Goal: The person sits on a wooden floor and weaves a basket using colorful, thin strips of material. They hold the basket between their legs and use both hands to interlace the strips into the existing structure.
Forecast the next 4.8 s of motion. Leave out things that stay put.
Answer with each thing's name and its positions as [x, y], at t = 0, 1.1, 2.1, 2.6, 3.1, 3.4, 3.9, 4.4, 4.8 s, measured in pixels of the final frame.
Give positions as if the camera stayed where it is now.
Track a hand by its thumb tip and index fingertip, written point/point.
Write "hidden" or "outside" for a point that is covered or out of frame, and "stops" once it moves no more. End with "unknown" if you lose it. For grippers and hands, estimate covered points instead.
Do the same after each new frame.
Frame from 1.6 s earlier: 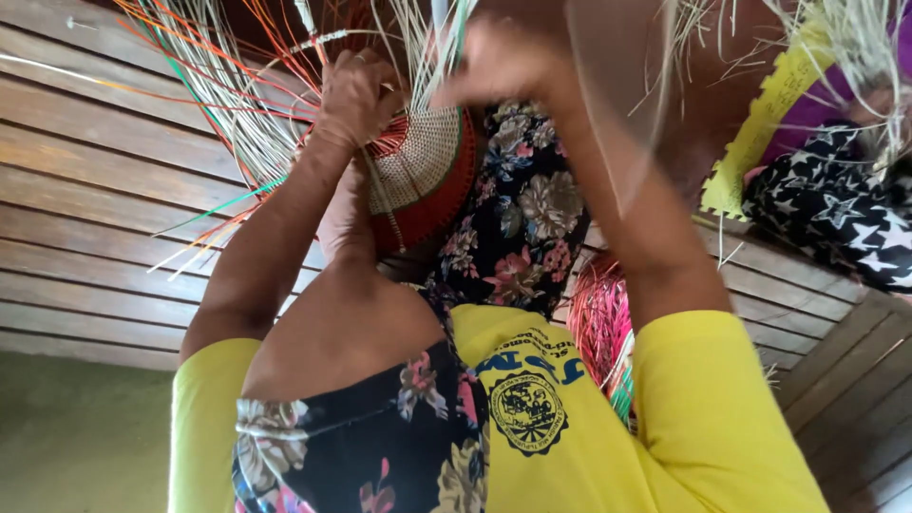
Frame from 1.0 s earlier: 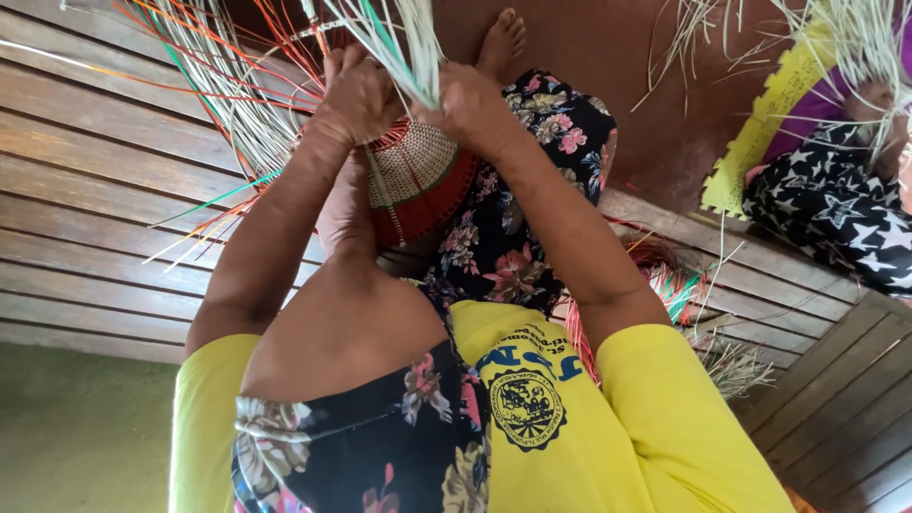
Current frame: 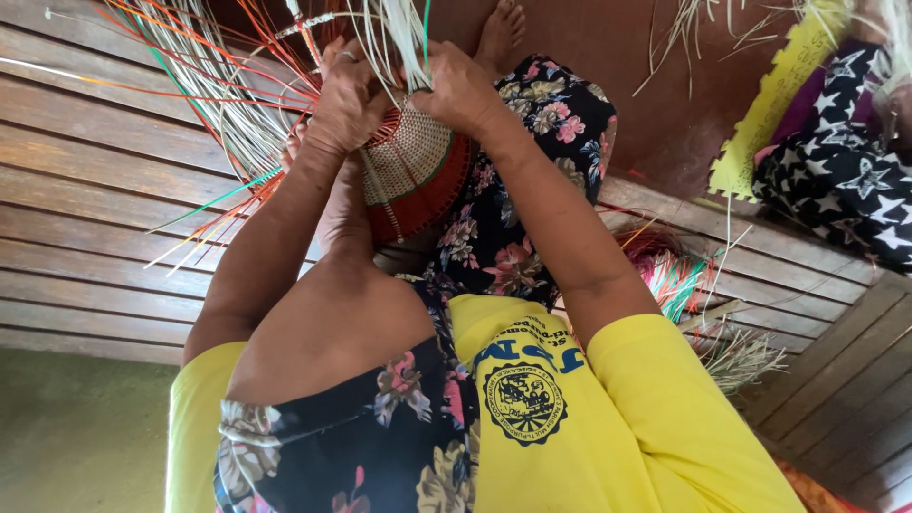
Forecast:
green weaving strip: [426, 26] [423, 26] [420, 33] [359, 29] [382, 61] [340, 18] [400, 12] [350, 8] [420, 25]
left hand: [396, 90]/[400, 83] [377, 82]/[385, 88] [386, 77]/[379, 89] [405, 92]/[390, 89] [391, 83]/[386, 91] [386, 106]/[382, 93] [394, 85]/[390, 88] [416, 95]/[396, 86] [391, 88]/[393, 92]
right hand: [408, 92]/[418, 81] [413, 91]/[437, 92] [408, 87]/[436, 89] [406, 78]/[423, 82] [409, 103]/[417, 97] [414, 78]/[430, 87] [407, 70]/[435, 72] [406, 71]/[423, 78] [416, 101]/[437, 104]

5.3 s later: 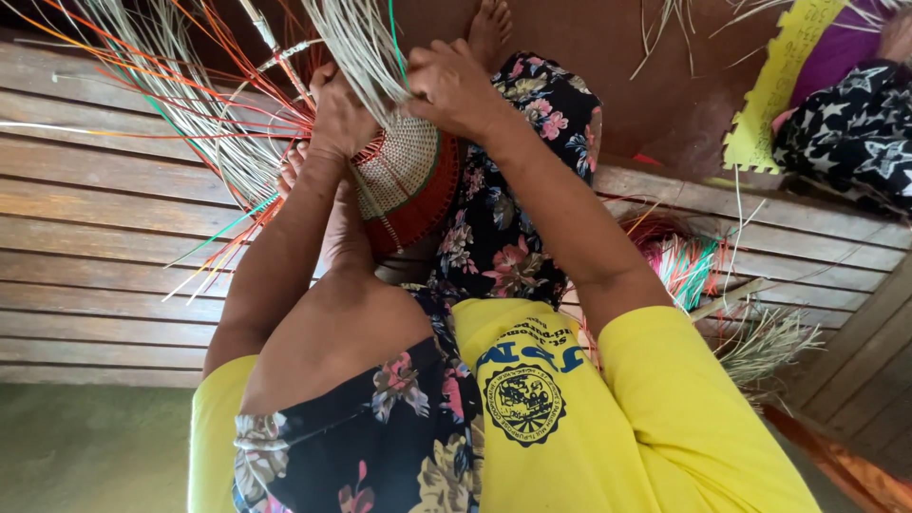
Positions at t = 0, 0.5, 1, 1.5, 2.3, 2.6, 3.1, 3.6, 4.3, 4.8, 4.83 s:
green weaving strip: [395, 37] [379, 36] [392, 27] [378, 24] [397, 41] [391, 24] [411, 25] [436, 37] [437, 31] [446, 40] [449, 43]
left hand: [377, 100]/[384, 94] [396, 89]/[396, 90] [400, 97]/[396, 90] [391, 105]/[392, 101] [387, 94]/[382, 111] [393, 100]/[382, 103] [387, 105]/[386, 112] [365, 113]/[373, 116] [372, 101]/[376, 113] [382, 96]/[383, 108] [388, 95]/[380, 108]
right hand: [398, 105]/[418, 106] [397, 94]/[413, 96] [394, 86]/[416, 85] [402, 90]/[414, 85] [407, 115]/[426, 111] [399, 79]/[414, 84] [401, 83]/[415, 81] [408, 99]/[421, 91] [413, 92]/[420, 84] [413, 101]/[420, 98] [416, 100]/[426, 100]

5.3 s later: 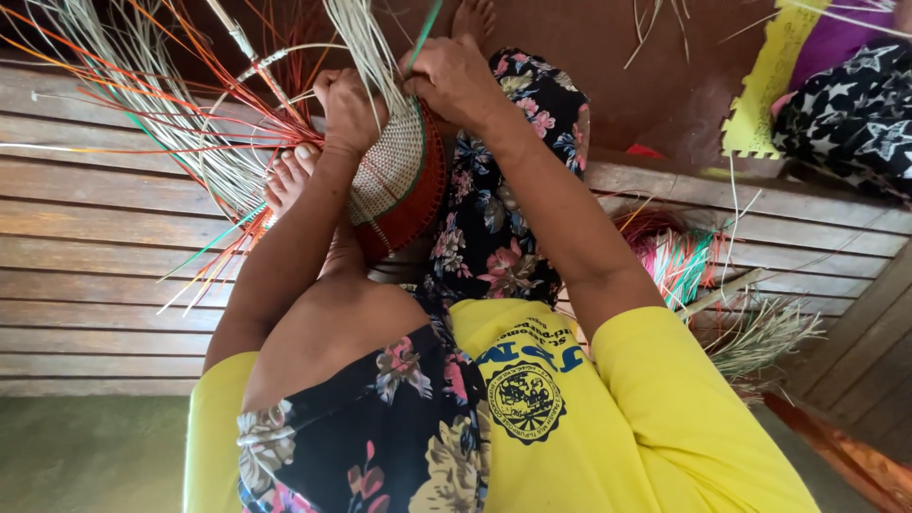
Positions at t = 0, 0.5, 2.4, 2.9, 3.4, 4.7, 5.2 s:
red and cream woven basket: [388, 174] [385, 171] [397, 153] [386, 158] [375, 164] [384, 174] [384, 174]
green weaving strip: [426, 31] [382, 4] hidden outside hidden outside outside
left hand: [371, 93]/[374, 100] [386, 91]/[375, 108] [415, 73]/[425, 69] [401, 42]/[366, 42] [434, 151]/[449, 136] [396, 83]/[380, 51] [393, 68]/[374, 61]
right hand: [406, 82]/[408, 82] [413, 42]/[416, 50] [470, 76]/[484, 91] [401, 60]/[390, 48] outside [374, 80]/[402, 99] [420, 26]/[416, 35]

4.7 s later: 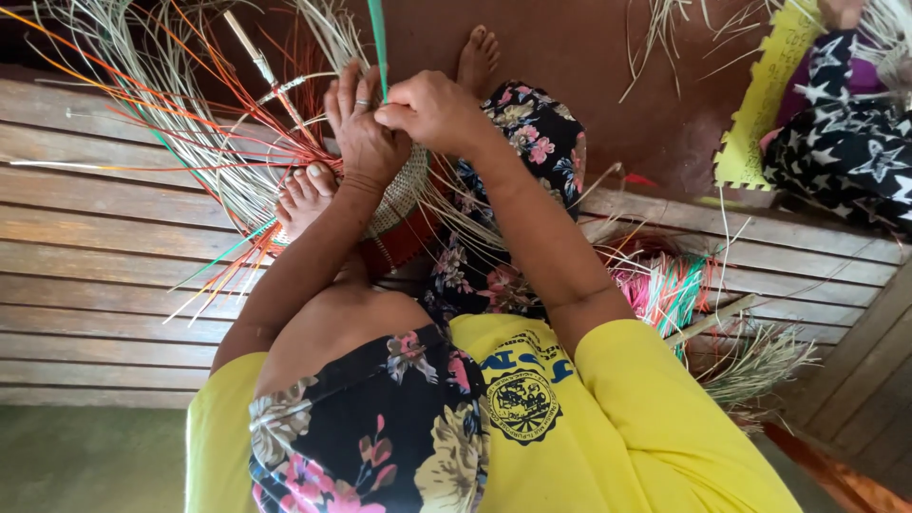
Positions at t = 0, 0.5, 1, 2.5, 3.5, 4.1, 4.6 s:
red and cream woven basket: [390, 200] [391, 199] [394, 194] [391, 189] [387, 188] [380, 185] [372, 181]
green weaving strip: [379, 43] [373, 33] [366, 21] [400, 7] [329, 102] [351, 124] [354, 124]
left hand: [406, 116]/[392, 88] [403, 103]/[387, 96] [408, 104]/[395, 101] [422, 110]/[402, 108] [383, 105]/[388, 128] [294, 154]/[290, 150] [273, 200]/[279, 205]
right hand: [386, 113]/[411, 131] [430, 67]/[426, 74] [387, 65]/[384, 89] [414, 56]/[411, 64] [368, 91]/[370, 92] [409, 91]/[406, 94] [407, 87]/[403, 90]

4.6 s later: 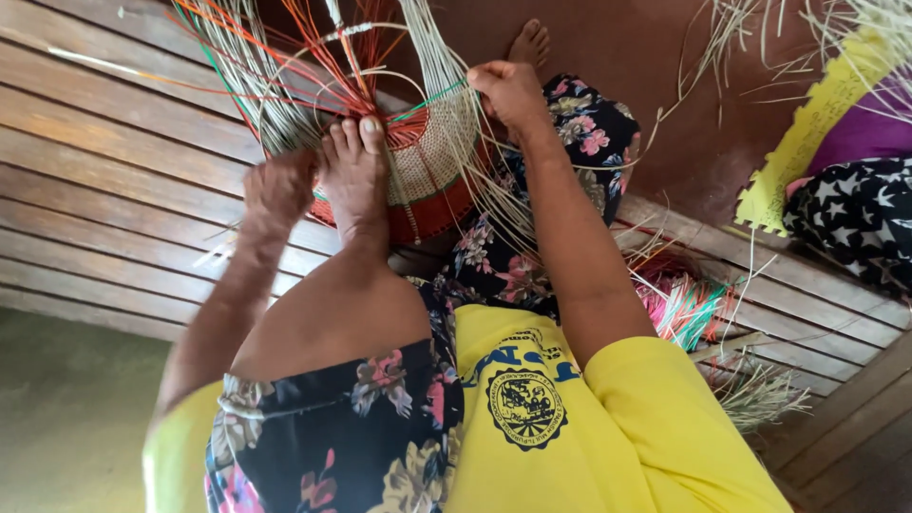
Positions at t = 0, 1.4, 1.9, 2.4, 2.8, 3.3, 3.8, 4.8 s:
green weaving strip: [428, 103] [381, 98] [381, 98] [381, 98] [381, 98] [381, 98] [381, 98] hidden
left hand: [312, 163]/[316, 168] [364, 39]/[347, 56] [370, 54]/[347, 55] [379, 58]/[353, 63] [382, 50]/[356, 61] [382, 53]/[356, 64] [397, 62]/[394, 68] [424, 81]/[420, 76]

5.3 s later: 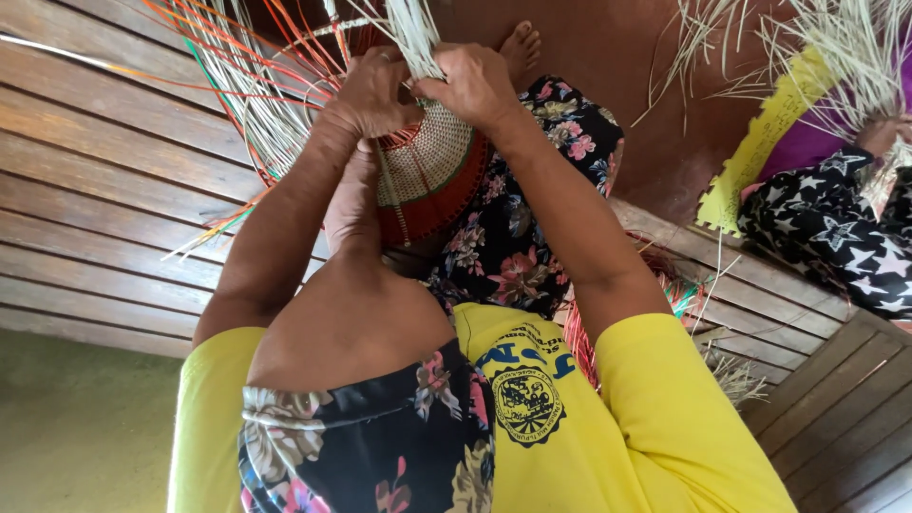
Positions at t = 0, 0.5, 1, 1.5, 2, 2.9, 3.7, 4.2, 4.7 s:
left hand: [424, 113]/[412, 90] [407, 95]/[400, 90] [429, 95]/[411, 100] [410, 89]/[409, 84] [419, 97]/[413, 92] [427, 82]/[414, 88] [422, 86]/[401, 99] [415, 103]/[404, 103] [419, 77]/[411, 93]
right hand: [412, 87]/[447, 93] [419, 98]/[437, 94] [423, 76]/[439, 82] [425, 112]/[440, 114] [423, 93]/[442, 95] [432, 92]/[450, 99] [426, 100]/[439, 101] [438, 91]/[463, 100] [429, 87]/[446, 94]

